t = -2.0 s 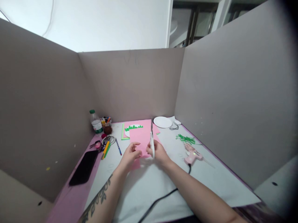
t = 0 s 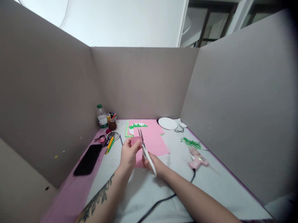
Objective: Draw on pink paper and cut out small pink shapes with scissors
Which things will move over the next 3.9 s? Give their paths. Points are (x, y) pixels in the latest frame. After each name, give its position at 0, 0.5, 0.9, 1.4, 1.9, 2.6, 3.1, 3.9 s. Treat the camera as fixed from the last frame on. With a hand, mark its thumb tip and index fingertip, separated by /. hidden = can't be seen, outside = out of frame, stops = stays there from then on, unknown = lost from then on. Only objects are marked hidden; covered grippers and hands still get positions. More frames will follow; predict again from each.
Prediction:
right hand: (142, 161)/(144, 162) (142, 161)/(144, 162) (143, 161)/(145, 161) (143, 161)/(146, 161) (144, 163)/(147, 162) (147, 164)/(147, 162) stops

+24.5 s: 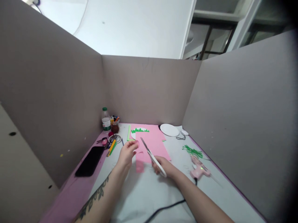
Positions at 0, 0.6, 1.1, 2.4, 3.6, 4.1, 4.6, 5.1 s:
white-handled scissors: (152, 157) (150, 158) (150, 158) (151, 158) (159, 145) (167, 147) stops
small pink paper piece: (138, 144) (139, 145) (139, 146) (139, 146) (143, 148) (147, 156) (151, 156) (150, 155)
left hand: (139, 145)/(137, 144) (141, 146)/(136, 143) (141, 146)/(137, 143) (141, 147)/(137, 143) (142, 147)/(142, 147) (148, 154)/(148, 157) (151, 152)/(149, 151) (146, 154)/(148, 146)
right hand: (156, 170)/(154, 166) (154, 171)/(152, 168) (152, 171)/(152, 168) (153, 170)/(153, 168) (157, 153)/(160, 150) (156, 153)/(156, 151) (156, 154)/(152, 155) (152, 156)/(153, 149)

